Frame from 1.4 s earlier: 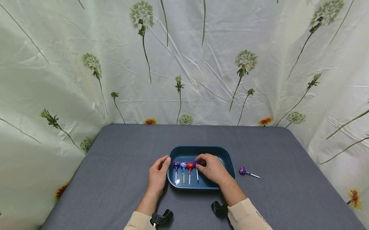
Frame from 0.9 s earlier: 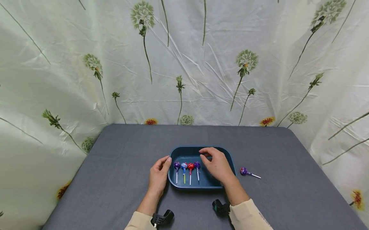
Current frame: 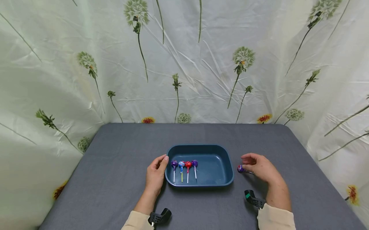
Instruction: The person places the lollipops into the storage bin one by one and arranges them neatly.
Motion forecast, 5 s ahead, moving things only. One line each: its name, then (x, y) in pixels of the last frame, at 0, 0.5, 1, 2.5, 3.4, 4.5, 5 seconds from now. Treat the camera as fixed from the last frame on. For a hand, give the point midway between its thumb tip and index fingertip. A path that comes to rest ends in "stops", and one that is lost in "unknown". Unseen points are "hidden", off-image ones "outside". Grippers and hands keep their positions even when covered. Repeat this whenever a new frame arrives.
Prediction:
purple lollipop with white stick: (243, 169) (239, 173) (239, 172) (229, 154) (203, 166) (201, 168) (201, 168)
right hand: (241, 164) (240, 166) (240, 166) (229, 148) (201, 161) stops

